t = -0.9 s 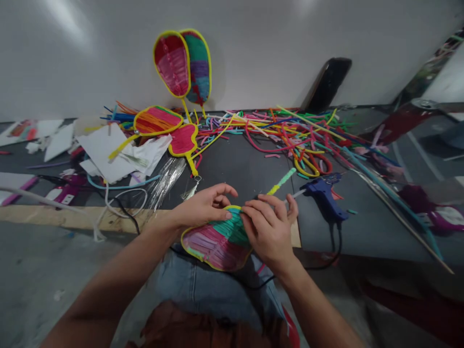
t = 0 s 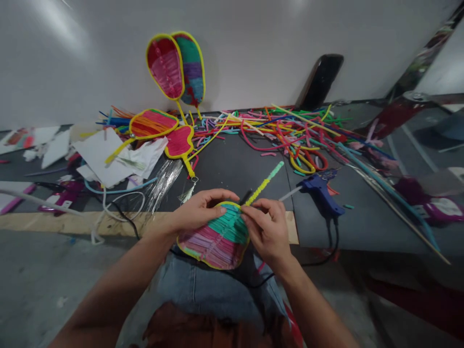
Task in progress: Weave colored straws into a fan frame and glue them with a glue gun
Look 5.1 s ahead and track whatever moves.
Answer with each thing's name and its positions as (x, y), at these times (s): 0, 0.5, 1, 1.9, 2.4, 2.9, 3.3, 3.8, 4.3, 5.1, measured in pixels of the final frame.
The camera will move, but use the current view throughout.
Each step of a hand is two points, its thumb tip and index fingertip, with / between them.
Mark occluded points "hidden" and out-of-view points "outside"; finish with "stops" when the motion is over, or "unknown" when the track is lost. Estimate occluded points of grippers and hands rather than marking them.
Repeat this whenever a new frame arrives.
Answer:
teal and pink woven fan with yellow rim and mint-tipped handle: (218, 237) (221, 234) (222, 236) (222, 237) (223, 237) (223, 239) (223, 240) (222, 239) (217, 239) (225, 208)
blue hot glue gun: (320, 192) (320, 192) (320, 192) (320, 192) (320, 192) (320, 192) (318, 188) (352, 185) (312, 237) (331, 246)
left hand: (229, 214)/(238, 202) (228, 207)/(232, 193) (236, 203)/(237, 183) (235, 207)/(242, 186) (236, 193)/(238, 180) (233, 208)/(243, 182) (231, 206)/(240, 182) (230, 204)/(240, 185) (211, 220)/(210, 212) (197, 174)/(184, 163)
right hand: (248, 214)/(241, 209) (246, 210)/(244, 208) (243, 211)/(239, 209) (242, 214)/(238, 208) (241, 213)/(237, 211) (242, 213)/(237, 207) (313, 193)/(319, 182) (340, 194)/(340, 184) (314, 250)/(296, 246) (335, 259)/(313, 254)

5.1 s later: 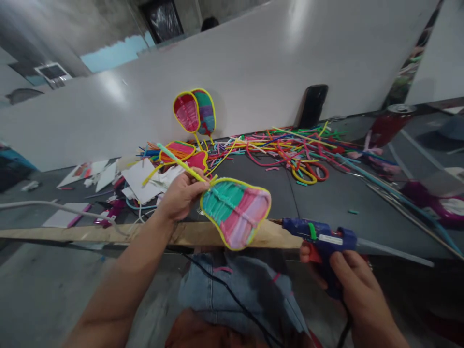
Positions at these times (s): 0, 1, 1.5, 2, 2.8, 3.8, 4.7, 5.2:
teal and pink woven fan with yellow rim and mint-tipped handle: (234, 211) (242, 309) (243, 309) (243, 310) (236, 308) stops
blue hot glue gun: (324, 240) (277, 267) (275, 267) (277, 269) (320, 209) (316, 202) stops
left hand: (212, 185)/(203, 178) (224, 266)/(221, 254) (226, 267)/(223, 254) (225, 268)/(223, 255) (227, 270)/(225, 254) (236, 271)/(236, 254) (237, 272)/(238, 254) (240, 274)/(240, 257)
right hand: (328, 250)/(313, 251) (286, 284)/(272, 273) (283, 283)/(277, 289) (282, 286)/(271, 275) (311, 222)/(314, 203) (247, 276)/(243, 276) (251, 283)/(244, 282) (253, 279)/(251, 284)

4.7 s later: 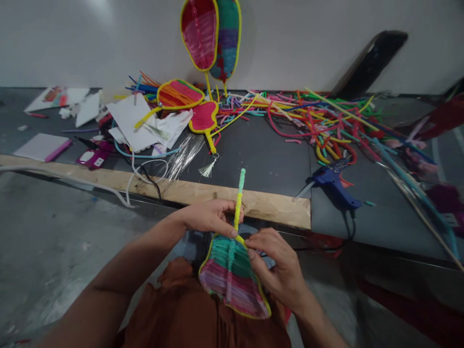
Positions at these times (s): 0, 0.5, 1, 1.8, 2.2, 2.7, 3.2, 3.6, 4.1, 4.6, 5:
left hand: (239, 240)/(239, 222) (243, 242)/(242, 226) (240, 243)/(242, 228) (241, 241)/(242, 225) (246, 236)/(244, 226) (240, 235)/(248, 220) (228, 233)/(237, 231) (228, 235)/(236, 235) (232, 234)/(238, 235) stops

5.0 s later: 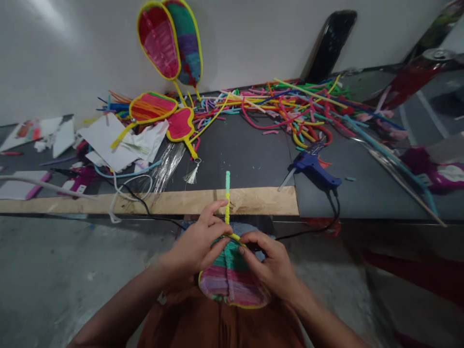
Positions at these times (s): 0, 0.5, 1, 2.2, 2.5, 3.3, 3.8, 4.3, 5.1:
blue hot glue gun: (313, 167) (312, 167) (380, 165) (280, 246) (280, 246) (283, 247) (327, 175) (306, 171) (306, 171)
right hand: (242, 249)/(239, 246) (313, 176)/(324, 158) (359, 181)/(354, 171) (280, 257)/(277, 269) (281, 258)/(277, 269) (282, 259)/(279, 271) (316, 185)/(331, 160) (241, 234)/(237, 230) (237, 238)/(238, 234)

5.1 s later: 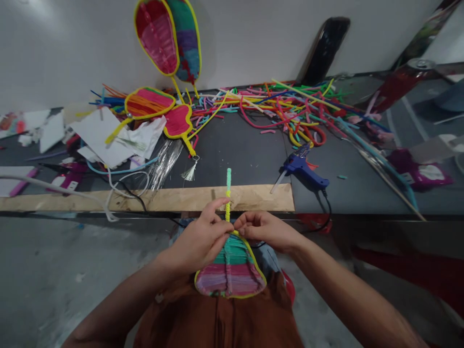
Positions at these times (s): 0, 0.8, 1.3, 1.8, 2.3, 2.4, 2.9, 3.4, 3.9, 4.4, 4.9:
small teal pipe cleaner scrap: (341, 177) (341, 177) (341, 177) (342, 175) (342, 173) (300, 195) hidden hidden hidden hidden hidden
left hand: (224, 233)/(232, 235) (224, 234)/(236, 236) (226, 235)/(232, 241) (223, 228)/(232, 233) (223, 228)/(233, 232) (224, 228)/(234, 232) (226, 230)/(234, 233) (227, 228)/(236, 214) (229, 231)/(225, 189) (234, 230)/(227, 190) (235, 230)/(231, 194)
right hand: (236, 233)/(237, 230) (241, 229)/(244, 229) (240, 226)/(243, 226) (312, 188)/(304, 186) (340, 177)/(335, 180) (306, 195)/(303, 196) (242, 227)/(242, 234) (245, 227)/(240, 234) (245, 228)/(243, 236) (244, 230)/(244, 238) (248, 228)/(248, 236)

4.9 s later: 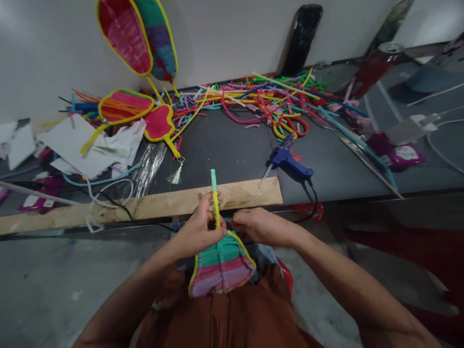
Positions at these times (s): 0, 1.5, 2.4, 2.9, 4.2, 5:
teal and pink woven fan with yellow rim and mint-tipped handle: (221, 262) (219, 265) (220, 264) (220, 264) (185, 181) (212, 196)
left hand: (225, 230)/(220, 194) (224, 225)/(224, 203) (223, 232)/(229, 201) (224, 233)/(227, 199) (180, 179)/(120, 126) (205, 197)/(180, 158)
right hand: (239, 226)/(239, 235) (236, 227)/(238, 233) (238, 223)/(237, 228) (237, 225)/(235, 230) (235, 160)/(222, 151) (222, 194)/(211, 190)

